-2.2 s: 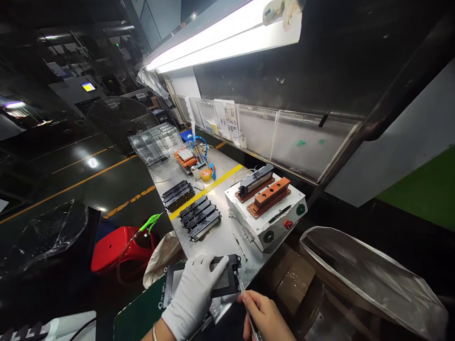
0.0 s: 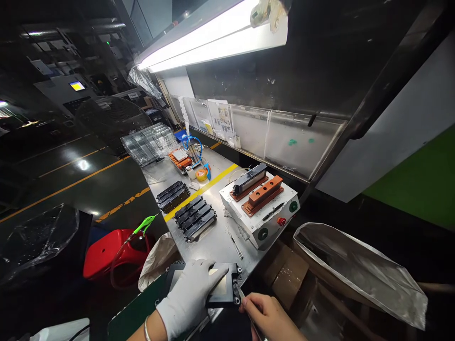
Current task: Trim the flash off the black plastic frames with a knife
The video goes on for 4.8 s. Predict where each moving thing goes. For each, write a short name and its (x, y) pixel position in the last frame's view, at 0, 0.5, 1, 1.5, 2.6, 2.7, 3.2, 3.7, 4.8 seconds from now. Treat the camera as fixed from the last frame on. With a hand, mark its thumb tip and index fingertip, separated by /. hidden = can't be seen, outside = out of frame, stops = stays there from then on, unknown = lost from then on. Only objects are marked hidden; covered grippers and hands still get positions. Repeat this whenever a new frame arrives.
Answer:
black plastic frame with window: (203, 285) (214, 265) (212, 262) (220, 278) (220, 282) (219, 282) hidden hidden (210, 271)
metal trimming knife: (249, 313) (262, 303) (252, 306) (257, 292) (259, 278) (256, 277) (258, 275) (259, 274) (247, 293)
left hand: (201, 307)/(227, 270) (214, 287)/(217, 249) (217, 281)/(226, 273) (219, 292)/(232, 294) (220, 279)/(230, 282) (220, 279)/(230, 282) unknown
right hand: (239, 294)/(240, 315) (257, 283)/(246, 296) (257, 285)/(245, 294) (242, 314)/(255, 303) (257, 276)/(249, 290) (254, 277)/(247, 286) (248, 286)/(254, 285) (250, 283)/(254, 283) (235, 303)/(243, 300)

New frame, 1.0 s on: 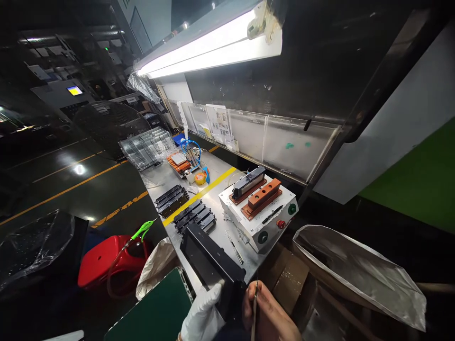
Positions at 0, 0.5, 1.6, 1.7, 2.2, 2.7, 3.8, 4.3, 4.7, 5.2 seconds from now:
black plastic frame with window: (213, 267) (221, 283) (222, 287) (221, 287) hidden hidden (211, 276) (212, 273) (205, 274) (193, 279)
metal trimming knife: (255, 311) (259, 296) (260, 282) (258, 281) (260, 279) (261, 278) (249, 297) (250, 294) (247, 288) (244, 302)
left hand: (218, 286)/(227, 278) (221, 297)/(234, 299) (221, 284)/(231, 287) (222, 284)/(231, 287) unknown
right hand: (259, 289)/(247, 299) (245, 320)/(257, 308) (259, 280)/(251, 294) (256, 281)/(249, 291) (251, 290)/(256, 289) (252, 287)/(256, 287) (238, 308)/(245, 305) (239, 299)/(250, 305) (241, 289)/(244, 295) (240, 285)/(225, 297)

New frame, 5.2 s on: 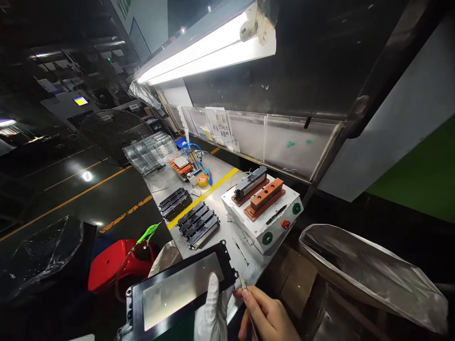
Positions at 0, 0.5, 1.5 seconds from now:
black plastic frame with window: (197, 283) (185, 288) (189, 281)
metal trimming knife: (248, 305) (256, 300) (280, 278)
right hand: (244, 288)/(229, 300) (251, 286)/(238, 294) (238, 288)/(251, 282)

